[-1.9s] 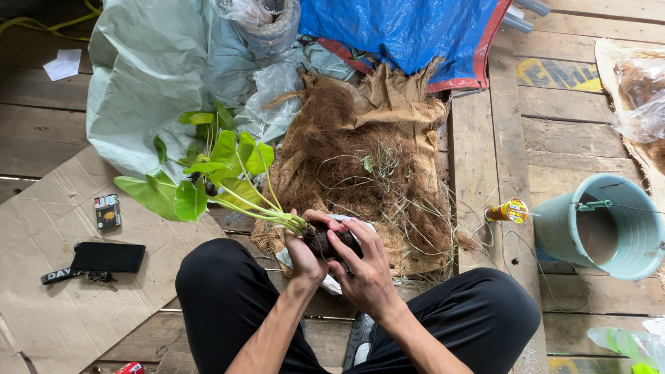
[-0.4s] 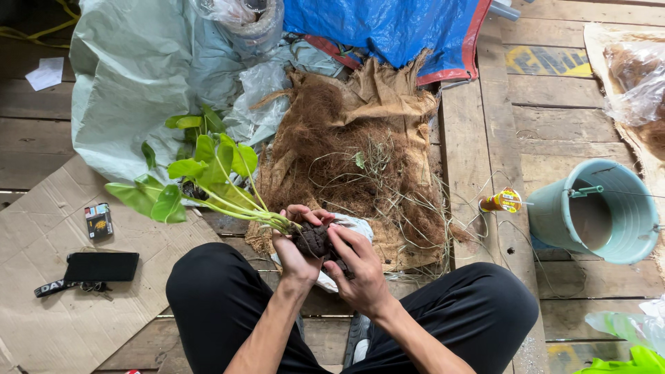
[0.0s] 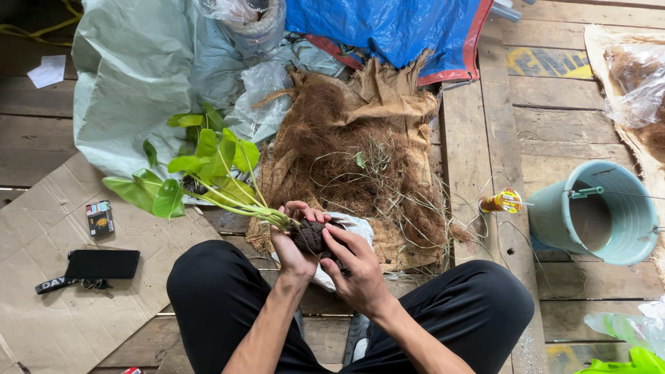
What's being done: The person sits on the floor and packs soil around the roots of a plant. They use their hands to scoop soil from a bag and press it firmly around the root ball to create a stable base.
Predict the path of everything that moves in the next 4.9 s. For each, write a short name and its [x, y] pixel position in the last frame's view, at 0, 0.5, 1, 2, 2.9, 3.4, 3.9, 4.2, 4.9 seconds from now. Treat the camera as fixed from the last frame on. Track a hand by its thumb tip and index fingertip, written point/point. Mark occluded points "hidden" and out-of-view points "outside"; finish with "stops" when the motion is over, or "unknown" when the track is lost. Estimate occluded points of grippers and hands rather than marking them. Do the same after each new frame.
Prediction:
leafy green plant with soil root ball: [268, 215] [276, 219] [288, 231] [337, 209] [313, 220] [289, 234] [283, 227] [273, 224] [271, 235]
left hand: [281, 208]/[303, 209] [292, 207]/[319, 204] [299, 214]/[339, 208] [308, 210]/[334, 198] [316, 217]/[339, 199] [297, 211]/[338, 208] [288, 216]/[326, 210] [282, 214]/[314, 209] [273, 218]/[312, 216]
right hand: [323, 260]/[325, 231] [324, 261]/[329, 231] [333, 265]/[338, 230] [348, 251]/[343, 220] [333, 264]/[334, 224] [330, 265]/[335, 225] [322, 270]/[324, 233] [330, 257]/[326, 235] [322, 264]/[322, 234]

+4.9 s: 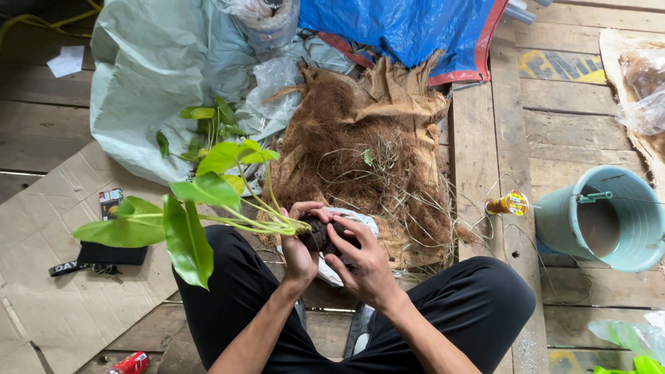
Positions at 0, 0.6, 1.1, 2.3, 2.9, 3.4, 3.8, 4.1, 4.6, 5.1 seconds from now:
leafy green plant with soil root ball: [279, 225] [271, 207] [274, 205] [274, 208] [278, 204] [292, 212] [317, 202] [302, 204] [277, 199] [276, 203]
left hand: [281, 209]/[319, 209] [270, 211]/[314, 208] [278, 213]/[316, 210] [283, 215]/[312, 215] [286, 211]/[313, 211] [304, 216]/[331, 211] [312, 210]/[340, 208] [310, 212]/[328, 221] [290, 208]/[304, 212] [281, 212]/[303, 217]
right hand: [327, 255]/[328, 226] [330, 257]/[327, 234] [329, 257]/[326, 229] [326, 271]/[319, 233] [329, 269]/[325, 232] [326, 256]/[336, 215] [336, 253]/[339, 217] [329, 252]/[347, 222] [333, 225]/[334, 210] [341, 231]/[348, 212]

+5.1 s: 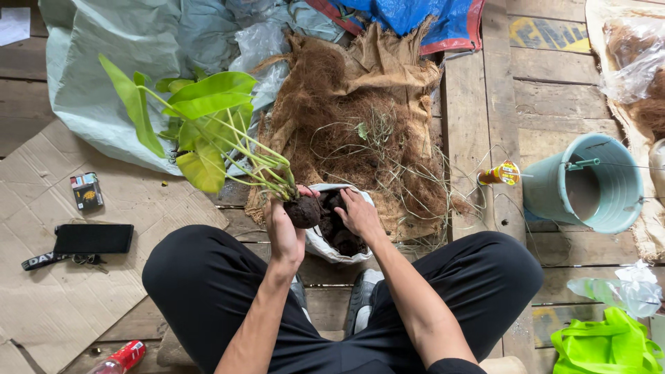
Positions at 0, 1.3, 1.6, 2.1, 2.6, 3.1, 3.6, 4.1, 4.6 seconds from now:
leafy green plant with soil root ball: [274, 181] [260, 191] [261, 192] [266, 189] [268, 192] [275, 187] stops
left hand: [280, 190]/[304, 195] [268, 204]/[291, 207] [268, 204]/[290, 206] [268, 201]/[294, 206] [273, 203]/[297, 207] stops
right hand: [336, 208]/[343, 189] [315, 212]/[311, 193] [323, 219]/[317, 196] [318, 223]/[309, 196] [329, 220]/[316, 199] [328, 198]/[331, 188] [322, 205]/[324, 186] [321, 206]/[321, 185] [322, 207]/[314, 197]

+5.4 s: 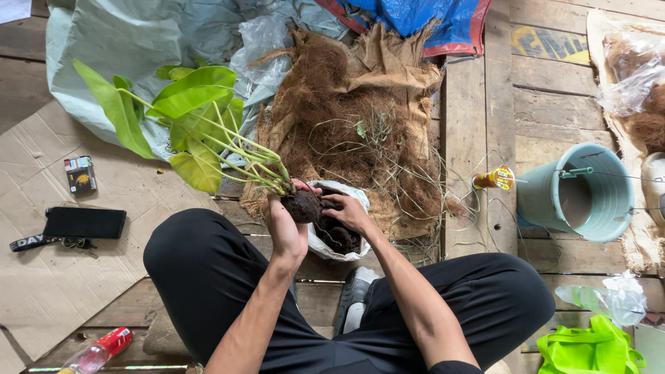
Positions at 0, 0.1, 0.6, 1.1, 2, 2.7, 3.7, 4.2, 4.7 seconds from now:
leafy green plant with soil root ball: [268, 177] [268, 176] [276, 170] [271, 170] [272, 172] [287, 168] [301, 163] [311, 168] [313, 171]
dark clump of soil: hidden hidden hidden hidden hidden [357, 169] [368, 183] stops
left hand: [276, 185]/[299, 189] [276, 185]/[298, 189] [283, 178]/[307, 183] [283, 180]/[303, 182] [280, 179]/[300, 183] [307, 169]/[328, 181] [320, 168]/[351, 154] [326, 172]/[359, 157] [333, 174]/[362, 156]
right hand: [325, 213]/[323, 198] [327, 209]/[326, 194] [336, 201]/[337, 194] [338, 200]/[343, 194] [340, 206]/[343, 195] [372, 166]/[356, 149] [373, 190]/[373, 163] [370, 191]/[369, 165] [367, 193]/[367, 172]

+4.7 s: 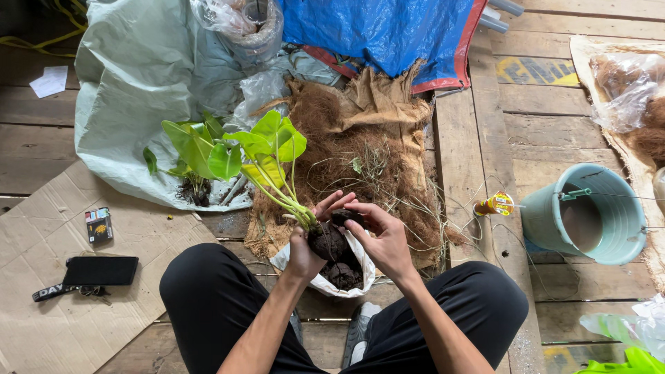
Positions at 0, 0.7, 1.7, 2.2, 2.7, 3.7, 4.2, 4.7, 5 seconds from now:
leafy green plant with soil root ball: [294, 209] [284, 210] [280, 206] [286, 201] [299, 206] [288, 210] [294, 208] stops
dark clump of soil: [346, 218] [331, 222] hidden hidden hidden hidden hidden hidden hidden
left hand: [313, 210]/[341, 192] [299, 213]/[323, 208] [297, 214]/[314, 218] [297, 211]/[324, 216] [314, 212]/[336, 226] [301, 215]/[326, 226] [308, 218]/[328, 225] [306, 216]/[330, 228] [309, 217]/[329, 220]
right hand: [347, 226]/[347, 206] [333, 238]/[333, 217] [321, 259]/[326, 223] [318, 265]/[330, 222] [343, 260]/[337, 233] [337, 257]/[323, 236] [335, 254]/[326, 236] [336, 257]/[328, 235] [340, 255]/[327, 232]

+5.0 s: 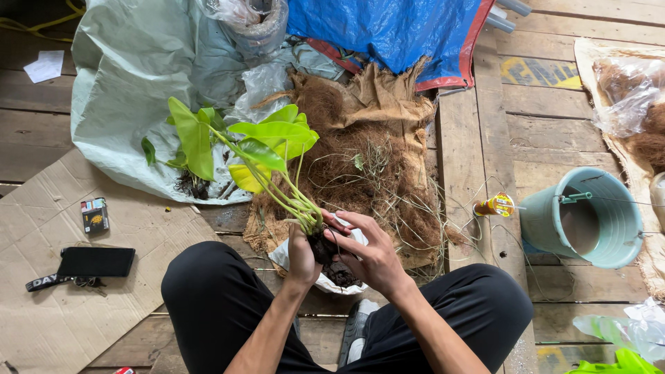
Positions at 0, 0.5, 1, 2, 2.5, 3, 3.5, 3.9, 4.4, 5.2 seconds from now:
leafy green plant with soil root ball: [299, 209] [302, 208] [299, 204] [281, 202] [294, 211] [286, 207] [288, 206] [285, 219] [291, 213] [283, 211]
left hand: [309, 216]/[329, 220] [306, 214]/[330, 218] [311, 212]/[329, 216] [293, 211]/[316, 219] [309, 212]/[327, 233] [304, 214]/[321, 226] [303, 212]/[321, 212] [301, 216]/[325, 212] [296, 217]/[326, 222] [289, 218]/[318, 226]
right hand: [340, 256]/[328, 233] [335, 256]/[325, 238] [334, 265]/[327, 239] [329, 260]/[325, 228] [344, 259]/[349, 190] [348, 244]/[340, 196] [332, 246]/[334, 208] [337, 245]/[337, 219] [336, 262]/[338, 232] [335, 262]/[332, 242]

